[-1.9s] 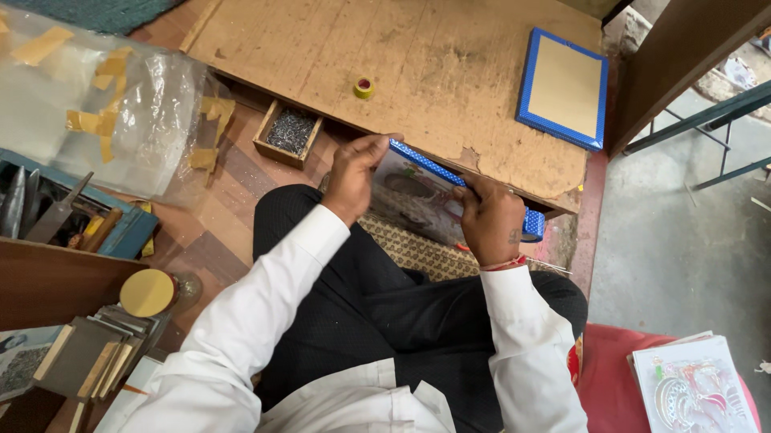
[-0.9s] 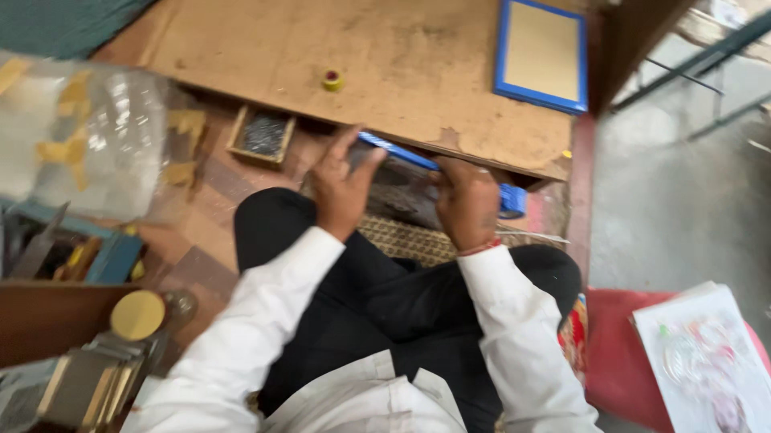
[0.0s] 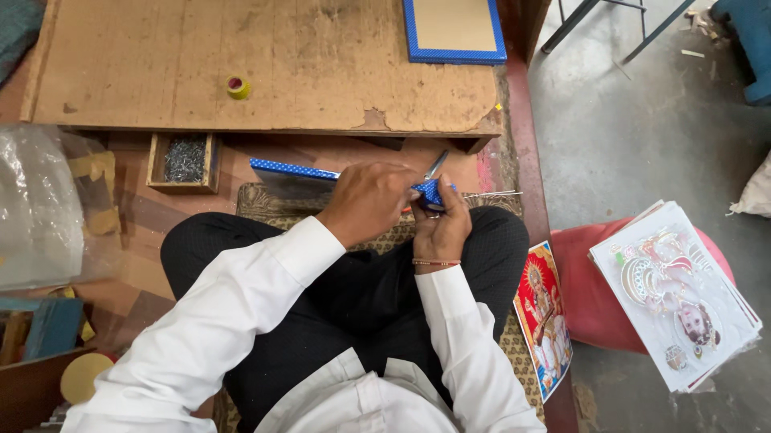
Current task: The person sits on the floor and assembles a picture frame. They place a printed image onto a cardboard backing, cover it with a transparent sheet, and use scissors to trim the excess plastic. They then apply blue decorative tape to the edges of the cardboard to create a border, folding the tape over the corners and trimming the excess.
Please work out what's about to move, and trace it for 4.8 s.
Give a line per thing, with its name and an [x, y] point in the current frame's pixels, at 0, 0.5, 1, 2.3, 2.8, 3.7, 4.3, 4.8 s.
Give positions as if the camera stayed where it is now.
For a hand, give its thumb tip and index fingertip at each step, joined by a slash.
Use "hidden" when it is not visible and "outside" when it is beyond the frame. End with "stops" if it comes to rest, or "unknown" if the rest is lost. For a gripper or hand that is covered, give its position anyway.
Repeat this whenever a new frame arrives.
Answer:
cardboard-backed printed picture: [320, 184] [315, 184] [333, 184] [327, 104] [333, 96] [332, 97] [333, 101] [329, 105]
blue patterned tape roll: [432, 195] [434, 191] [427, 185] [385, 173] [389, 165] [386, 160] [257, 164] [234, 155]
left hand: [414, 194]/[408, 189] [406, 195]/[401, 187] [261, 161]/[266, 152] [263, 122]/[267, 125] [277, 111]/[274, 112] [395, 174]/[386, 168] [276, 174]/[268, 166] [261, 161]/[243, 147]
right hand: [448, 179]/[444, 182] [425, 183]/[455, 171] [423, 168]/[447, 150] [408, 141]/[401, 141] [407, 128]/[400, 130] [400, 129]/[394, 130] [400, 126]/[394, 129] [404, 129]/[400, 134]

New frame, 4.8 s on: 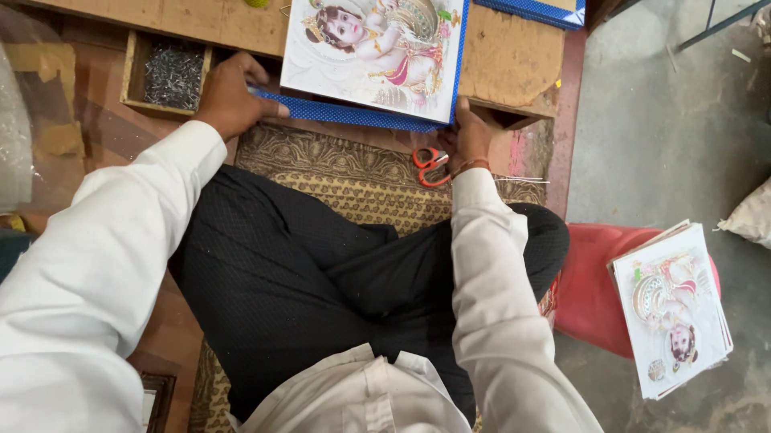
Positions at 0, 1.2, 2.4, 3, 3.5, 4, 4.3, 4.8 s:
cardboard-backed printed picture: [373, 51] [377, 47] [376, 50] [372, 48] [366, 40] [411, 59] [359, 124] [308, 165]
blue patterned tape roll: [251, 96] [261, 87] [260, 88] [247, 97] [246, 95] [362, 182] hidden hidden
left hand: [284, 111]/[262, 88] [285, 85]/[276, 80] [282, 85]/[275, 82] [280, 86]/[276, 81] [275, 84]/[273, 81] [328, 124]/[299, 64] [320, 101]/[257, 6] [202, 176]/[213, 149]
right hand: [458, 100]/[450, 104] [447, 121]/[452, 116] [444, 120]/[450, 116] [449, 110]/[455, 107] [284, 75]/[295, 77] [382, 158]/[392, 138] [436, 197]/[444, 182] [404, 182]/[391, 162]

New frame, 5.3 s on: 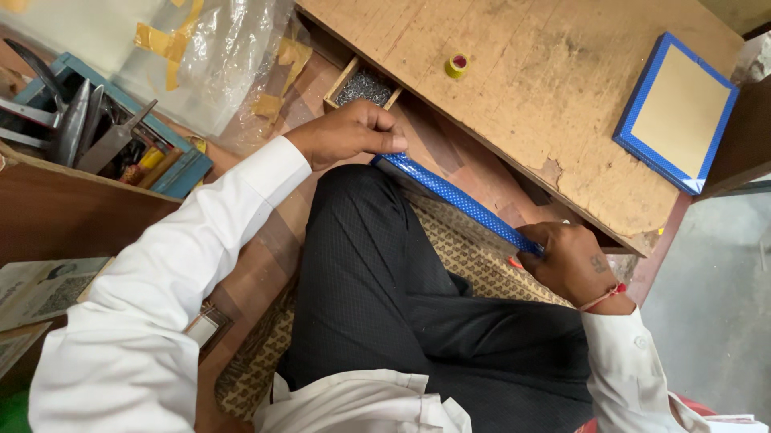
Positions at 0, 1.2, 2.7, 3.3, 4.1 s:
cardboard-backed printed picture: [455, 207] [462, 206] [470, 224] [459, 215] [469, 230]
left hand: [404, 142]/[400, 155] [395, 158]/[393, 159] [404, 151]/[391, 161] [404, 150]/[390, 161] [400, 147]/[386, 156]
right hand: [520, 256]/[516, 236] [521, 267]/[527, 247] [424, 248]/[436, 215] [488, 262]/[501, 237] [417, 214]/[411, 190]

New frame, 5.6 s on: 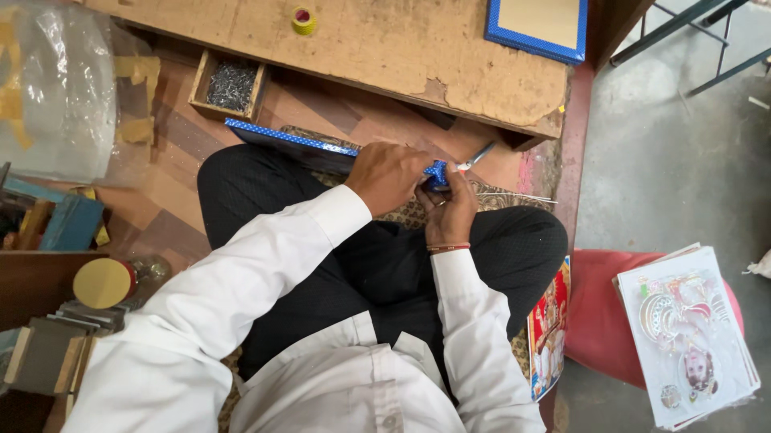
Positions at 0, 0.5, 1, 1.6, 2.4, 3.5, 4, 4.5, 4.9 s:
cardboard-backed printed picture: [319, 150] [322, 147] [336, 144] [383, 46] [401, 48] [395, 39] [404, 8] outside outside
blue patterned tape roll: [436, 178] [439, 174] [437, 167] [464, 159] [424, 144] [435, 134] [471, 119] [347, 152] [286, 142]
left hand: [420, 171]/[427, 163] [414, 170]/[418, 161] [241, 115]/[235, 100] [316, 60]/[275, 29] [340, 88]/[340, 90] [343, 83]/[344, 88] [383, 73]/[376, 68] [354, 67]/[355, 66] [271, 27]/[277, 7]
right hand: [455, 168]/[446, 167] [444, 156]/[455, 153] [440, 143]/[458, 133] [458, 94]/[458, 89] [437, 105]/[434, 106] [375, 118]/[388, 78] [418, 88]/[420, 45] [439, 95]/[451, 76] [395, 126]/[395, 104]

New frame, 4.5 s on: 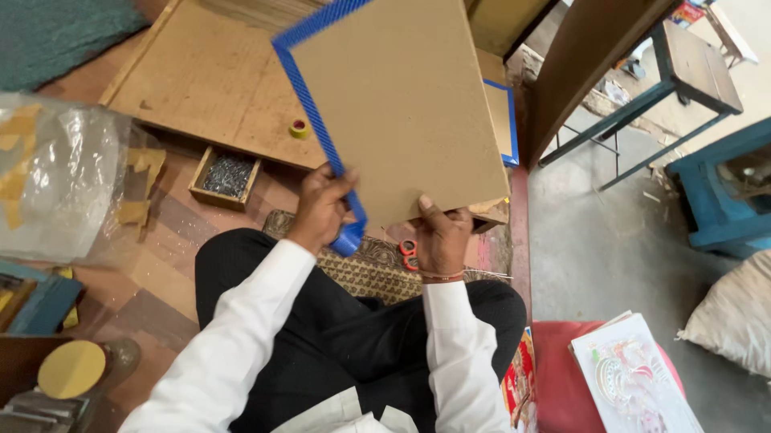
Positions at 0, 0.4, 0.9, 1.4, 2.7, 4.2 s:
cardboard-backed printed picture: [392, 102] [336, 87] [269, 71] [319, 82] [352, 40] [344, 86]
blue patterned tape roll: [347, 241] [300, 233] [268, 232] [245, 233] [212, 154] [231, 196]
orange-handled scissors: [410, 254] [410, 254] [426, 244] [434, 260] [425, 247] [409, 262]
left hand: [355, 174]/[355, 173] [299, 148]/[303, 132] [234, 147]/[250, 132] [252, 143]/[262, 128] [334, 146]/[336, 137] [360, 179]/[368, 164]
right hand: [425, 198]/[433, 185] [385, 219]/[383, 201] [412, 237]/[429, 246] [425, 221]/[414, 184] [409, 237]/[424, 243] [391, 319]/[390, 247]

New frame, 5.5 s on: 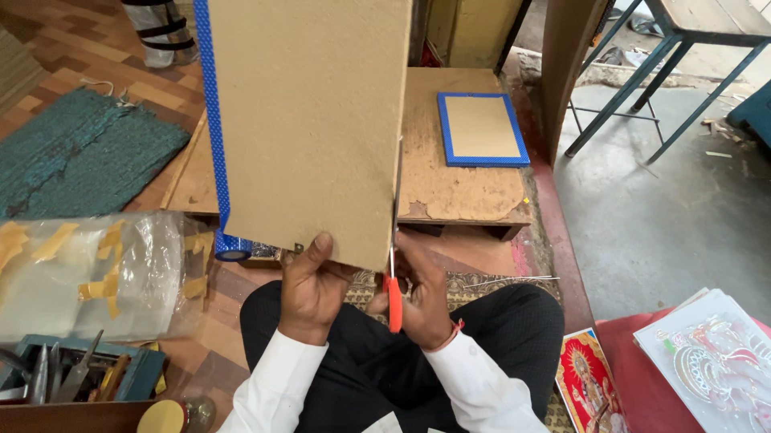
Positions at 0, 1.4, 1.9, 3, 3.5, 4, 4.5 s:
cardboard-backed printed picture: [304, 114] [333, 143] [342, 155] [336, 160] [303, 123] [374, 157] [393, 181]
blue patterned tape roll: [233, 247] [242, 253] [248, 257] [241, 250] [171, 216] [388, 263] [353, 226]
orange-handled scissors: [394, 259] [412, 229] [419, 222] [428, 239] [413, 282] [407, 274] [407, 274]
left hand: [322, 236]/[328, 212] [329, 267]/[334, 232] [330, 276]/[338, 245] [311, 267]/[321, 235] [324, 218]/[323, 216] [336, 224]/[328, 197] [378, 246]/[374, 242]
right hand: [365, 307]/[385, 230] [373, 267]/[401, 191] [379, 248]/[412, 190] [419, 263]/[438, 242] [419, 288]/[423, 279] [393, 194]/[394, 172] [381, 193]/[404, 163]

